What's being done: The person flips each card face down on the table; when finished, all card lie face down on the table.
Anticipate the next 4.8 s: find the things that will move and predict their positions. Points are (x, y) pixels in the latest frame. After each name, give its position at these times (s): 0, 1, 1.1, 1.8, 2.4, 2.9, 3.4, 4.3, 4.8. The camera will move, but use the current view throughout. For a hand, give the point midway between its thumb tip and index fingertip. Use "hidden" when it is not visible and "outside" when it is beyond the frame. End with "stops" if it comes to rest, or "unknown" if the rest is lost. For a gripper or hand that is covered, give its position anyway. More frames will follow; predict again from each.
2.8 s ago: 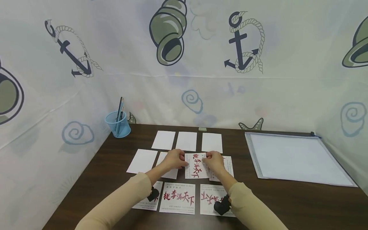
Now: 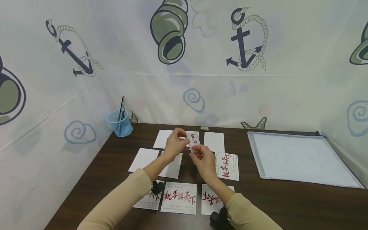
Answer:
white card with red calligraphy: (193, 141) (194, 160) (194, 162) (195, 165) stops
left hand: (183, 137) (180, 157) (180, 159) (181, 162) (181, 162) (202, 156) (212, 159) stops
right hand: (187, 151) (200, 161) (200, 163) (202, 167) (202, 166) (226, 155) (234, 160) stops

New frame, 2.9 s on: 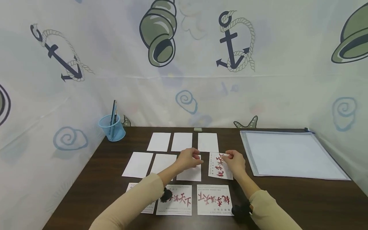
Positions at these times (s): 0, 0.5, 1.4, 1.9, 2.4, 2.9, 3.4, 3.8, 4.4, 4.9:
white card with red calligraphy: (220, 165) (221, 165) (221, 165) (222, 164) (221, 162) (219, 157) (215, 142) (213, 147) (215, 160) (216, 167)
left hand: (195, 157) (206, 160) (207, 161) (207, 161) (206, 153) (204, 146) (206, 139) (204, 138) (200, 158) (200, 164)
right hand: (219, 155) (227, 159) (228, 159) (228, 157) (228, 155) (221, 153) (210, 152) (219, 149) (221, 160) (222, 167)

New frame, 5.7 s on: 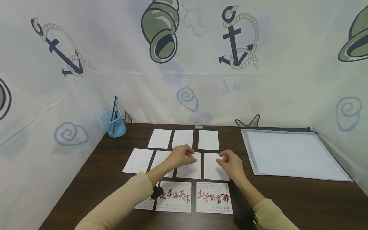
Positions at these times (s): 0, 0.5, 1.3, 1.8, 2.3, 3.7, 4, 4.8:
white card with red calligraphy: (139, 195) (139, 195) (138, 194) (138, 194) (138, 193) (144, 170) (149, 164) (141, 170)
left hand: (190, 158) (142, 174) (126, 183) (126, 184) (126, 185) (130, 158) (137, 155) (124, 167)
right hand: (213, 159) (162, 178) (149, 184) (149, 184) (150, 185) (146, 168) (138, 170) unknown

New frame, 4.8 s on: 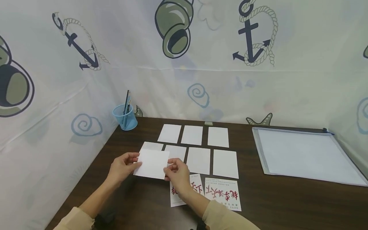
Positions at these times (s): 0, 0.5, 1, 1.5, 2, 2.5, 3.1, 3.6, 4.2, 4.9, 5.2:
white card with red calligraphy: (152, 164) (141, 181) (142, 183) (140, 185) stops
white card with red calligraphy: (186, 190) (186, 190) (186, 190) (186, 190) (186, 190) (186, 190) (187, 190) (188, 190) (183, 184) (178, 172) (179, 164)
left hand: (136, 159) (127, 177) (127, 177) (124, 176) (124, 178) (142, 173) (169, 186) (170, 183) (167, 171) (164, 159) (167, 155)

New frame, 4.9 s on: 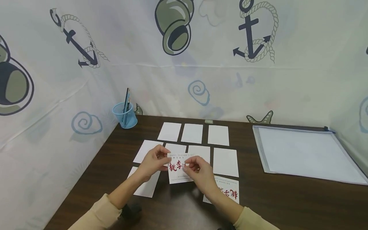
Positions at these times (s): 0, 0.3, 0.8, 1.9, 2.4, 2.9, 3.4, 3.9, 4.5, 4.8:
white card with red calligraphy: (181, 168) (182, 161) (178, 157) (176, 185) stops
left hand: (166, 156) (169, 152) (164, 151) (159, 180) (158, 183) (160, 180) (194, 179) (200, 180) stops
right hand: (180, 165) (171, 167) (184, 158) (187, 187) (188, 188) (190, 184) (224, 177) (232, 182) stops

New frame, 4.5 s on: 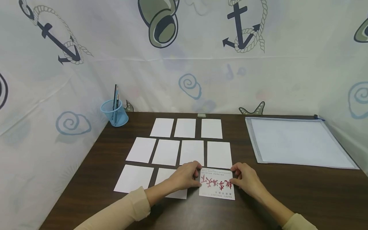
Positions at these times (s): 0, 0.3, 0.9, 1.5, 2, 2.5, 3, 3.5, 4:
white card with red calligraphy: (217, 183) (217, 184) (217, 185) (217, 175) (214, 157) (209, 155) (208, 153) (211, 170) (213, 184)
left hand: (196, 176) (196, 176) (197, 176) (198, 165) (199, 155) (198, 149) (189, 150) (191, 165) (191, 180)
right hand: (226, 176) (227, 176) (228, 175) (228, 163) (206, 167) (213, 158) (220, 155) (222, 170) (223, 185)

